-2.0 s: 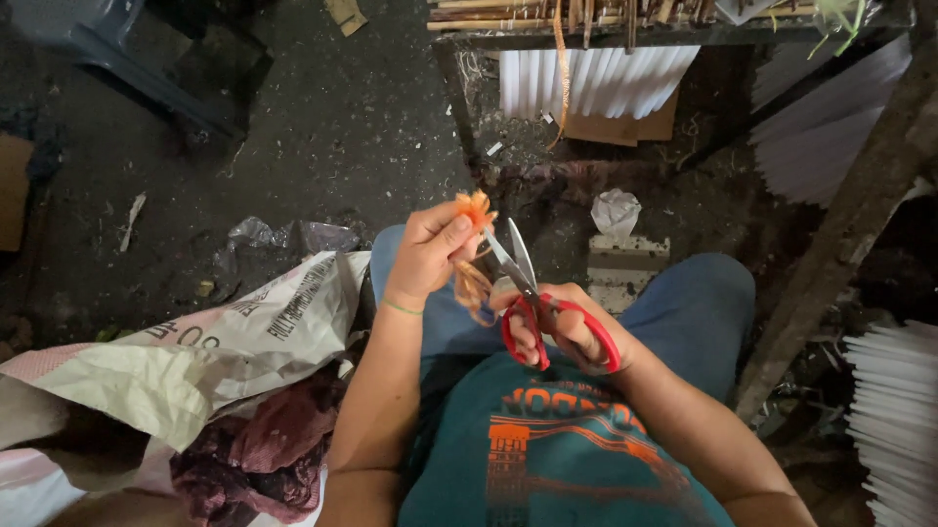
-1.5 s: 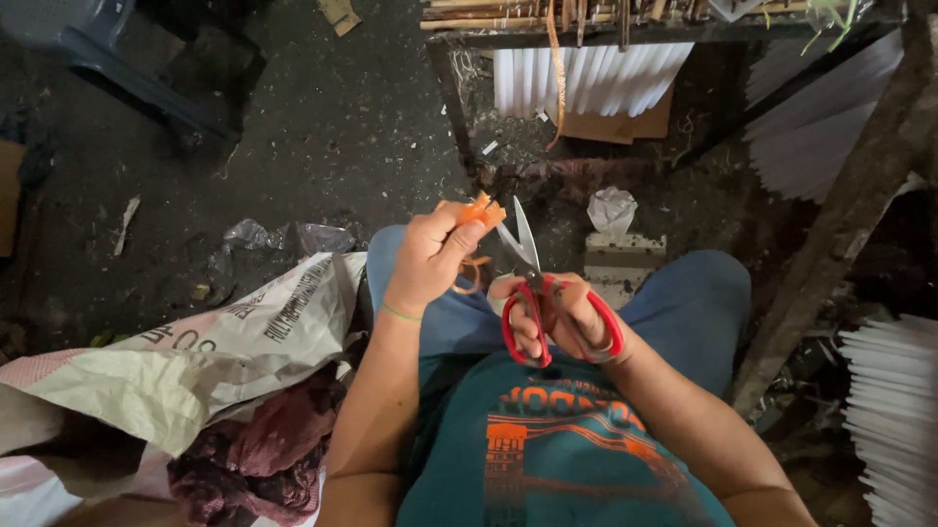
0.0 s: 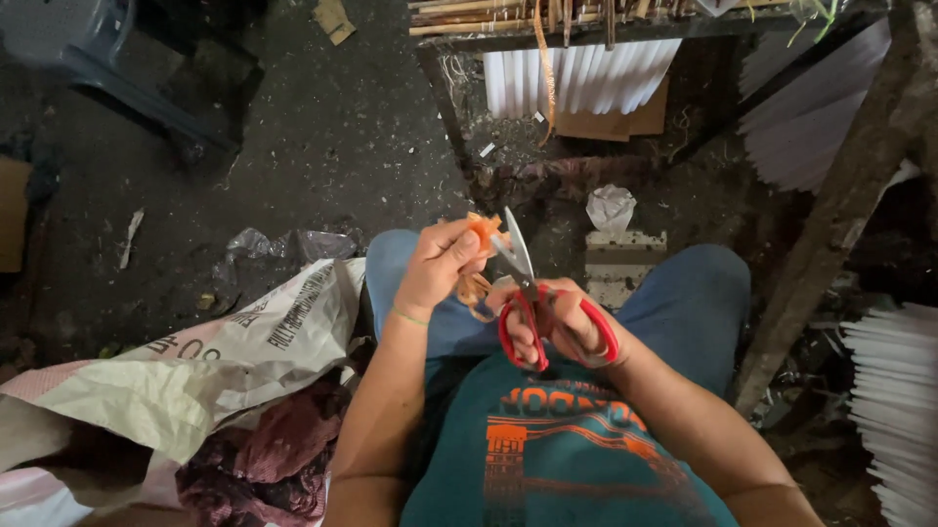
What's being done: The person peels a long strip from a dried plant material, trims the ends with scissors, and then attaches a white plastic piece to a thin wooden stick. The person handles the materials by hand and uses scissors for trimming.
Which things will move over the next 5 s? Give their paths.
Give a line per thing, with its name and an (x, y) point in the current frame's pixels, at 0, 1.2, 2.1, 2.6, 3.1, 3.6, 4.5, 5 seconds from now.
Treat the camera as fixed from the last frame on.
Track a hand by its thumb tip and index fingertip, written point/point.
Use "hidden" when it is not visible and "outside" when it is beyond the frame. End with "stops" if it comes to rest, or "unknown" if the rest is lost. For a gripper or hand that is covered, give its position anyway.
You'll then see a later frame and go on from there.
red-handled scissors: (533, 290) (581, 227) (626, 235) (613, 231) (553, 302) (555, 286) (554, 292) (544, 292)
bundle of orange strips: (476, 256) (543, 243) (493, 220) (499, 238) (479, 257) (500, 267) (504, 258) (499, 249)
left hand: (472, 234)/(486, 252) (535, 235)/(536, 206) (513, 199)/(525, 186) (479, 184)/(496, 178) (519, 239)/(525, 227) (533, 269)/(517, 276) (524, 257)/(518, 262) (517, 238)/(519, 241)
right hand: (572, 291)/(491, 304) (531, 269)/(554, 204) (568, 254)/(591, 210) (570, 243)/(582, 211) (569, 329)/(521, 316) (557, 301)/(535, 310) (539, 305)/(544, 328) (552, 321)/(514, 307)

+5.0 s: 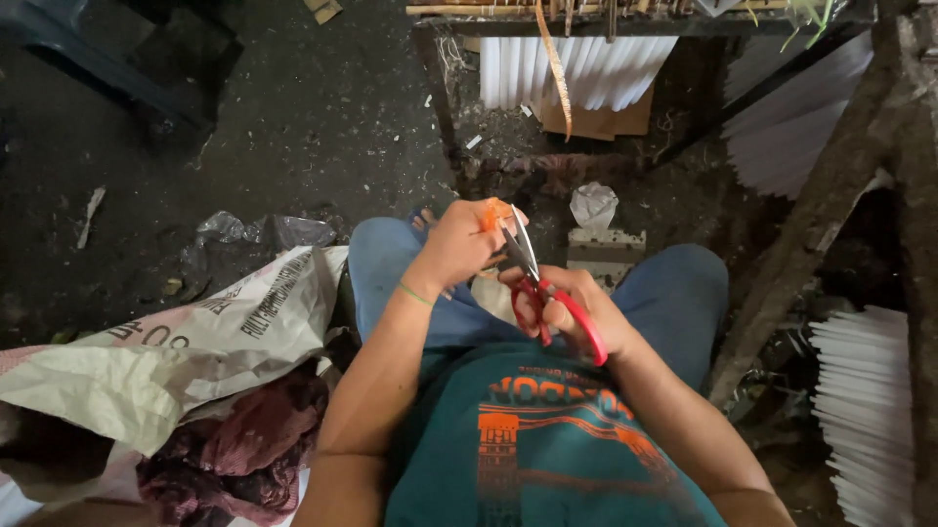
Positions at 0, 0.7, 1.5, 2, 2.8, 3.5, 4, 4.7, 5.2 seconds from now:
red-handled scissors: (539, 285) (577, 278) (650, 310) (651, 98) outside stops
bundle of orange strips: (492, 242) (470, 244) (494, 276) (460, 255) (513, 191) (584, 266) (585, 246) (580, 228) (620, 253)
left hand: (511, 230)/(512, 234) (480, 212)/(499, 202) (427, 218)/(461, 215) (432, 211)/(452, 203) (520, 153)/(541, 157) (612, 269)/(613, 257) (601, 240)/(609, 244) (587, 234)/(585, 247) (621, 250)/(616, 238)
right hand: (548, 313)/(507, 300) (552, 304)/(548, 279) (691, 293)/(595, 314) (631, 134)/(660, 69) (537, 197)/(525, 187) (587, 288)/(576, 268) (602, 237)/(602, 234) (620, 241)/(614, 237) (607, 229)/(605, 239)

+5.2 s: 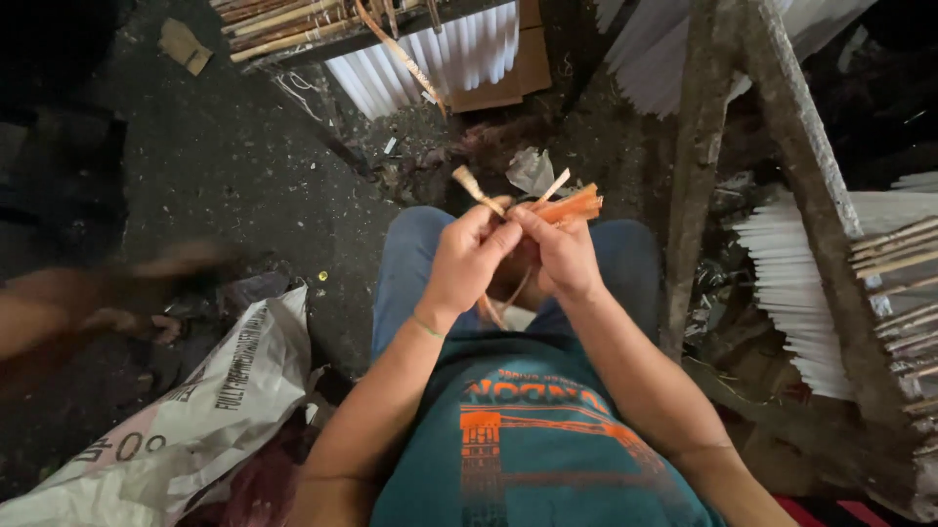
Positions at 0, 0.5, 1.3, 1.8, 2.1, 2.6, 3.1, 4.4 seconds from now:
bundle of orange strips: (525, 227) (512, 205) (508, 227) (510, 220) (513, 212) (503, 216) (467, 197) outside
single thin orange strip: hidden hidden hidden hidden hidden hidden (569, 192) (599, 238)
left hand: (521, 225)/(517, 214) (504, 197)/(510, 199) (516, 229)/(530, 211) (521, 225)/(524, 222) (492, 209)/(498, 218) (505, 223)/(495, 220) (465, 203)/(458, 206) (589, 248)/(593, 264)
right hand: (507, 207)/(509, 217) (525, 252)/(505, 241) (532, 226)/(534, 222) (531, 221)/(528, 226) (510, 232)/(515, 225) (546, 221)/(550, 209) (676, 176)/(674, 183) (598, 241)/(619, 215)

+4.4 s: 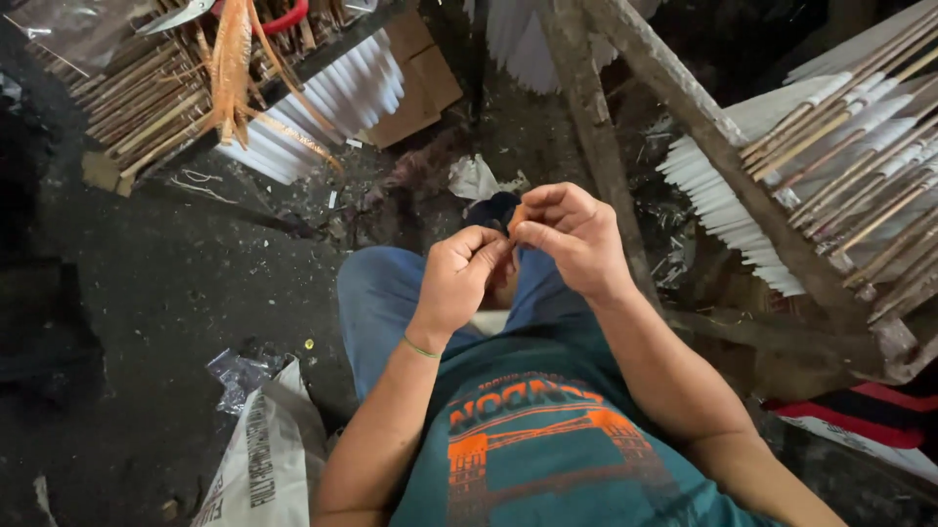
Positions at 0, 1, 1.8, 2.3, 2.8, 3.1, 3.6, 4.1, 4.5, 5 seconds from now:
single thin orange strip: (513, 227) (506, 230) (513, 229) (513, 227) (503, 247) (507, 234) (509, 234) (507, 232) (511, 226) (511, 218)
left hand: (506, 239)/(516, 252) (503, 230)/(509, 245) (512, 233)/(515, 248) (507, 227)/(513, 243) (499, 225)/(503, 239) (511, 230)/(512, 244) (509, 232)/(512, 243) (508, 227)/(512, 240) (505, 223)/(511, 233) (502, 223)/(512, 233)

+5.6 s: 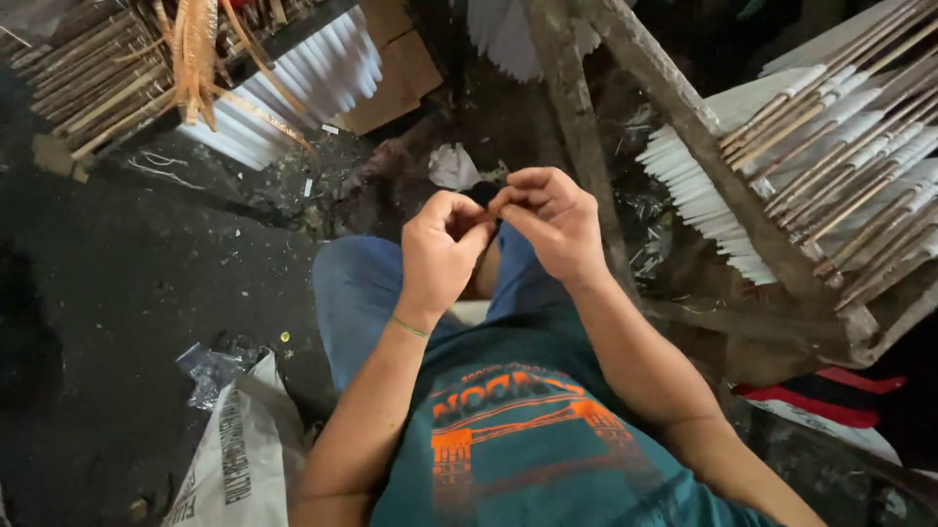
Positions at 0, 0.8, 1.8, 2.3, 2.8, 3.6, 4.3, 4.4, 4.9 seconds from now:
single thin orange strip: (492, 215) (493, 218) (499, 217) (491, 210) (492, 168) (517, 235) (520, 229) (520, 237) (515, 251)
left hand: (489, 226)/(481, 217) (487, 222)/(483, 215) (500, 218)/(501, 223) (486, 213)/(485, 235) (489, 175)/(490, 190) (512, 223)/(516, 218) (522, 225)/(515, 212) (522, 225)/(512, 209) (521, 230)/(509, 222)
right hand: (502, 209)/(507, 178) (511, 208)/(508, 187) (503, 214)/(517, 182) (501, 204)/(498, 174) (498, 171)/(501, 151) (524, 210)/(529, 193) (537, 214)/(548, 191) (549, 214)/(551, 195) (529, 233)/(550, 200)

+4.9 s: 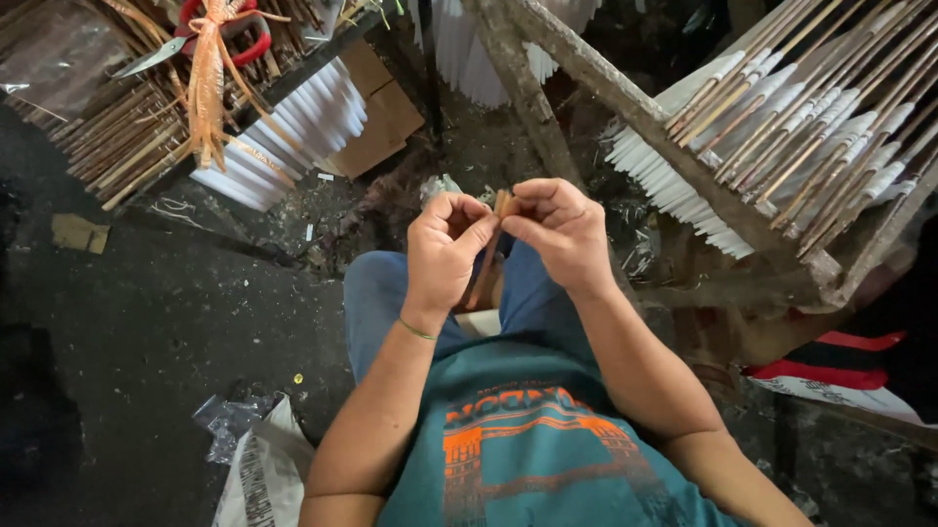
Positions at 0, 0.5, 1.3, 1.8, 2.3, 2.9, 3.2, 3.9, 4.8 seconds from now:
single thin orange strip: (494, 237) (499, 216) (500, 231) (496, 224) (499, 228) (495, 216) (531, 210) (555, 225) (525, 237)
thin orange strand: hidden hidden hidden hidden hidden (433, 214) (318, 180) hidden hidden
left hand: (496, 218)/(484, 212) (490, 229)/(486, 218) (496, 232)/(485, 209) (494, 236)/(485, 210) (497, 235)/(485, 209) (405, 204)/(382, 189) (203, 160)/(177, 167) (331, 157)/(329, 127) (522, 263)/(526, 267)
right hand: (504, 220)/(518, 189) (494, 219)/(509, 207) (521, 214)/(524, 193) (502, 224)/(513, 206) (509, 224)/(513, 206) (543, 207)/(552, 186) (621, 201)/(628, 186) (563, 206)/(573, 184) (560, 200)/(542, 197)

